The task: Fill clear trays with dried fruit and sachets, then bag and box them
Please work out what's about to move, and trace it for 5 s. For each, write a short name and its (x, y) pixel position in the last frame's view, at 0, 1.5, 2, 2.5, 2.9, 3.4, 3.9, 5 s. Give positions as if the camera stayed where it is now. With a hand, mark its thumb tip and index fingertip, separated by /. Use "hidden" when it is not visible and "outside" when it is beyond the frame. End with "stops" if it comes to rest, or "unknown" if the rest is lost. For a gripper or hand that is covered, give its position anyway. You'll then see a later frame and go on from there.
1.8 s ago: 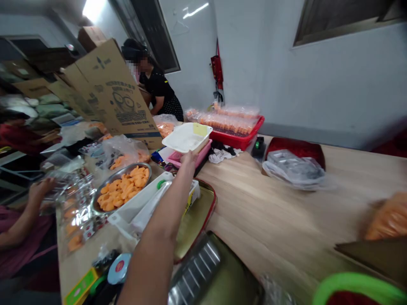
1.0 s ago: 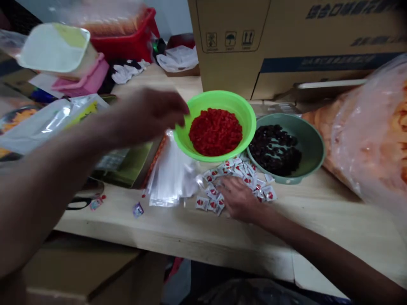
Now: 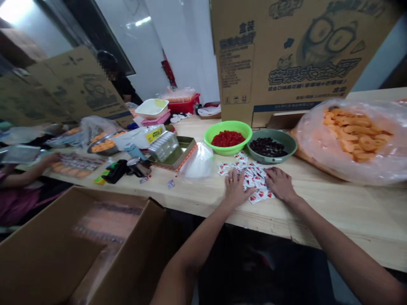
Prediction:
pile of red and white sachets: (250, 178) (243, 172) (262, 176) (263, 172) (268, 174) (268, 174) (265, 178) (294, 173)
clear plastic tray: hidden hidden hidden outside (285, 173) (238, 180) (204, 180) (232, 186)
left hand: (254, 190)/(242, 172) (246, 178)/(242, 171) (237, 164)/(230, 160) (259, 165)/(252, 157) (273, 184)/(274, 177) (229, 184)/(224, 186) (200, 177)/(193, 179) (227, 177)/(219, 181)
right hand: (266, 176)/(264, 170) outside unknown

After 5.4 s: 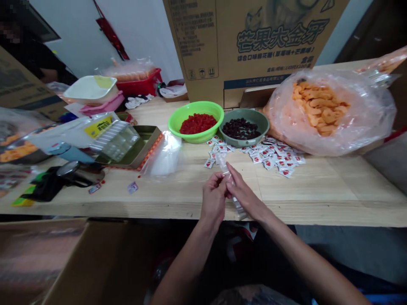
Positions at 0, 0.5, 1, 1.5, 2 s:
clear plastic tray: (230, 185) (230, 186) (231, 195) (249, 194) (245, 209)
right hand: (231, 181)/(230, 162) (224, 185)/(224, 167) (233, 184)/(225, 169) (238, 180)/(237, 158) (237, 176)/(224, 165)

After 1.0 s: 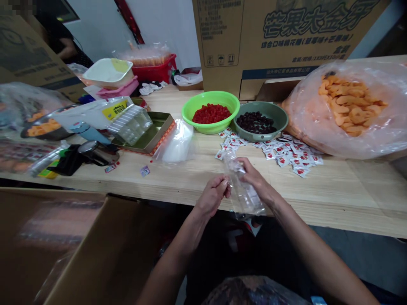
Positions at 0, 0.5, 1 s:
clear plastic tray: (243, 186) (263, 187) (260, 201)
left hand: (231, 180)/(227, 186) (233, 176)/(232, 174) (252, 180)/(250, 183)
right hand: (245, 176)/(238, 161) (253, 172)/(252, 151) (255, 167)/(240, 155)

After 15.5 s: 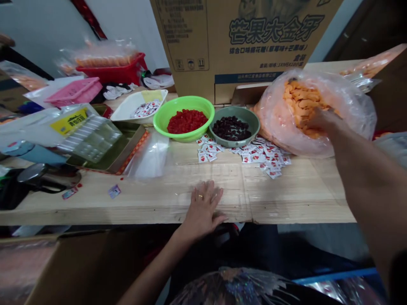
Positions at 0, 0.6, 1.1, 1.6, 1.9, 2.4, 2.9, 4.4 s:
orange dried fruit piece: hidden hidden hidden (222, 171) (171, 187) (186, 202) (189, 202) (192, 202)
orange dried fruit piece: hidden hidden (338, 109) (237, 180) (230, 186) (199, 198) (202, 193) (198, 202)
left hand: (223, 216)/(222, 190) (262, 216)/(262, 199) (241, 195)/(246, 187) (222, 169)/(218, 165) (176, 189)/(175, 179) (183, 204)/(188, 197) (185, 206)/(192, 197) (187, 205)/(194, 197)

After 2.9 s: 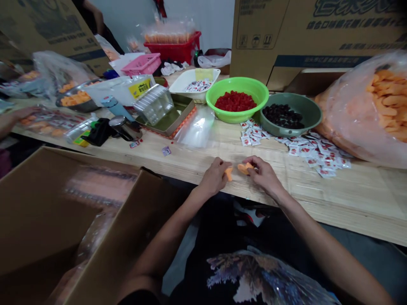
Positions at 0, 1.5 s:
orange dried fruit piece: (245, 168) (240, 174)
right hand: (249, 170)/(244, 164) (256, 179)/(250, 182)

